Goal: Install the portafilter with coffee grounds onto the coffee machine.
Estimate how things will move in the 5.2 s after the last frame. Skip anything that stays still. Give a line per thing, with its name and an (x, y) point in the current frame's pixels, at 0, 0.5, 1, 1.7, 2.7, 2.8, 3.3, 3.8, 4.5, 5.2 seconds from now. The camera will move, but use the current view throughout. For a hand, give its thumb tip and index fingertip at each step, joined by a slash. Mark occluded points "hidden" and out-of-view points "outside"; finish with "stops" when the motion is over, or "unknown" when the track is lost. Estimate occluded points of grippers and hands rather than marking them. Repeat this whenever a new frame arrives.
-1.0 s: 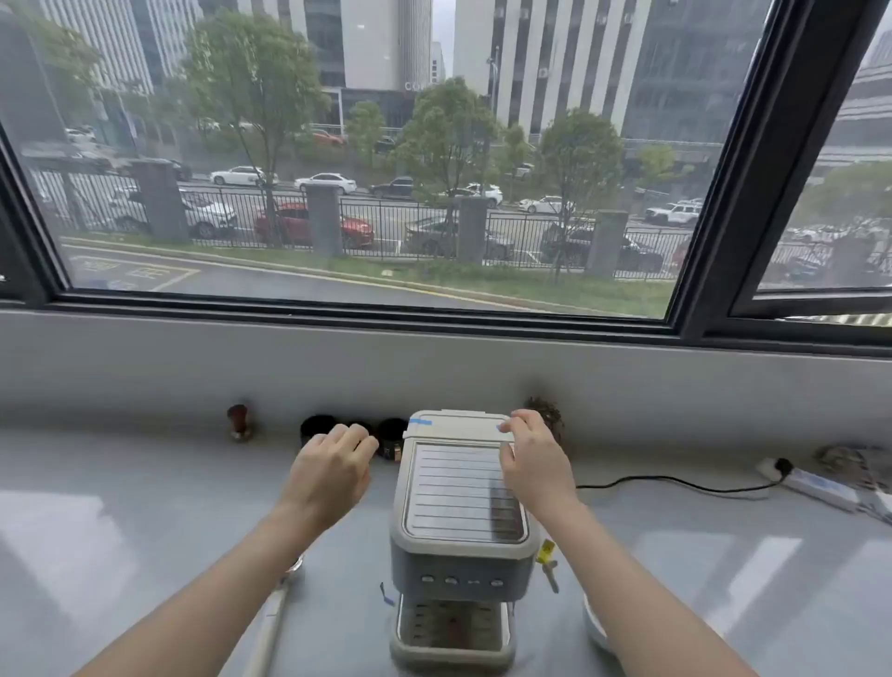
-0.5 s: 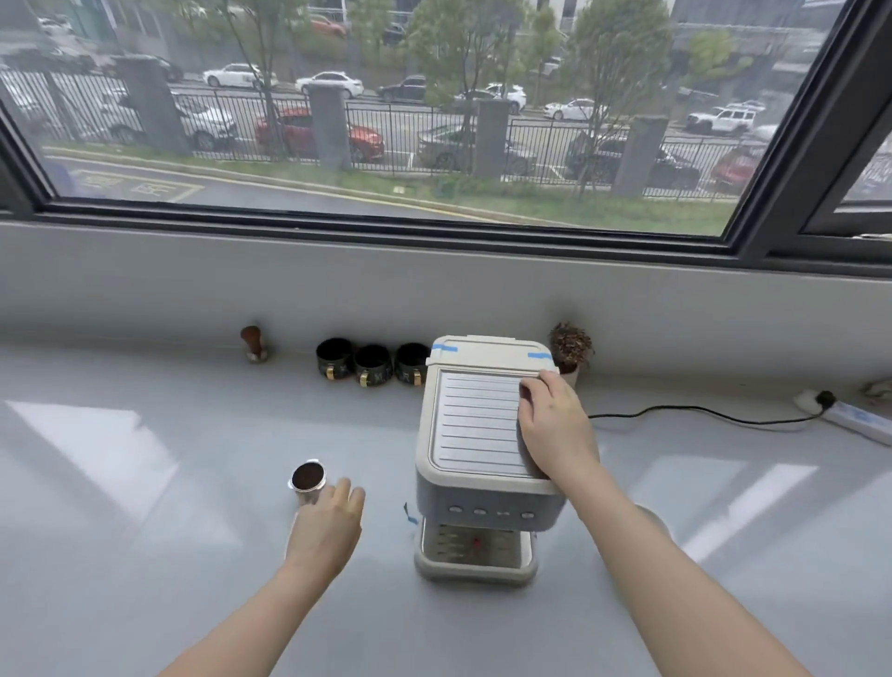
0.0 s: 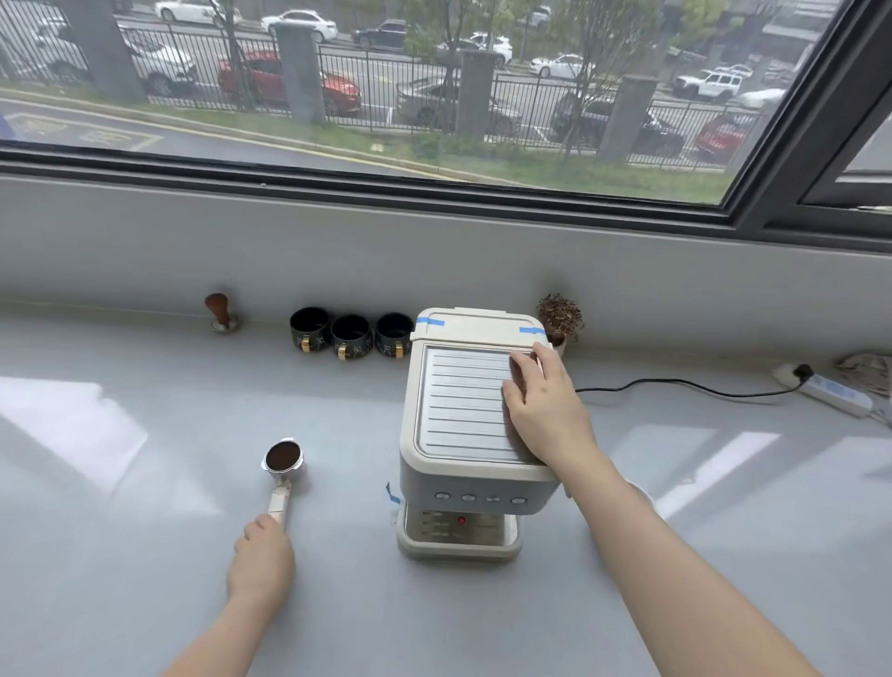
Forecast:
portafilter with cream handle: (279, 500) (328, 519) (421, 544) (402, 526) (418, 523) (410, 522) (397, 511) (444, 533) (469, 540) (467, 562)
left hand: (278, 590)/(267, 562) (316, 566)/(311, 561) (400, 583)/(402, 570) (390, 546)/(400, 546) (416, 536)/(424, 533) (411, 536)/(421, 526) (405, 524)/(414, 517) (451, 553)/(444, 566) (487, 552)/(480, 584) (433, 533)/(441, 533)
right hand: (509, 377)/(512, 351) (512, 378)/(522, 356) (514, 380)/(525, 355) (513, 380)/(524, 356) (513, 379)/(524, 355) (513, 378)/(524, 355) (513, 381)/(525, 356) (512, 381)/(524, 354) (527, 396)/(537, 365) (524, 400)/(521, 378)

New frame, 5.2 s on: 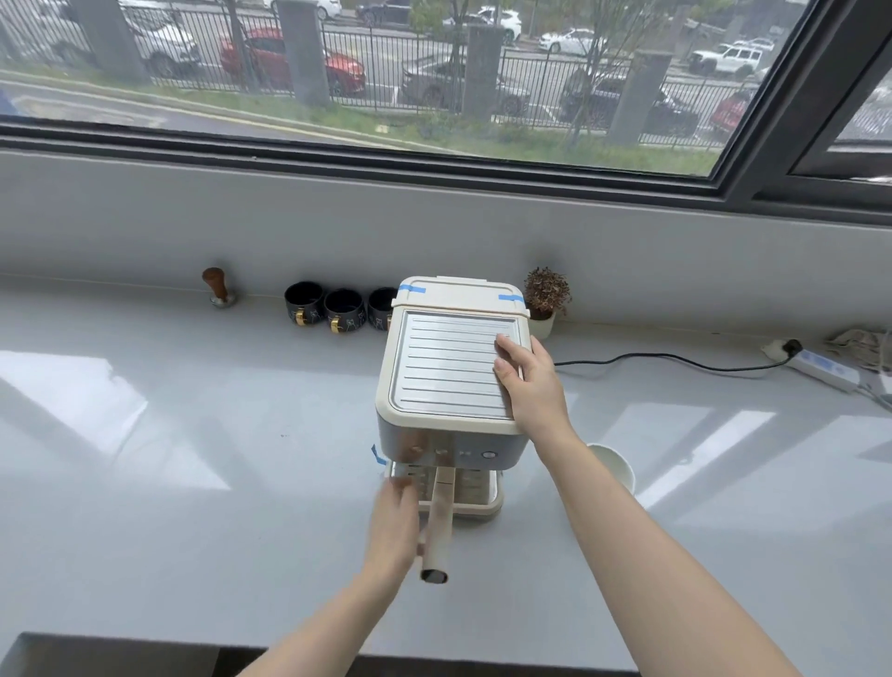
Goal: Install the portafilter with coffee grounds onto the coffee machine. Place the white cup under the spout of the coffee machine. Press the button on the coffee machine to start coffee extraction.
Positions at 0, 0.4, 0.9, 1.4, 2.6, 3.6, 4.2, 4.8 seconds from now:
white cup: (609, 472) (609, 472) (604, 475) (559, 515) (435, 476) (434, 485) stops
left hand: (409, 482)/(417, 485) (403, 380)/(412, 352) (387, 386)/(412, 355) stops
right hand: (497, 359)/(496, 340) (530, 374)/(511, 364) (611, 495)/(604, 514) (575, 549)/(572, 566) (468, 463)/(470, 480) (464, 450)/(500, 403) stops

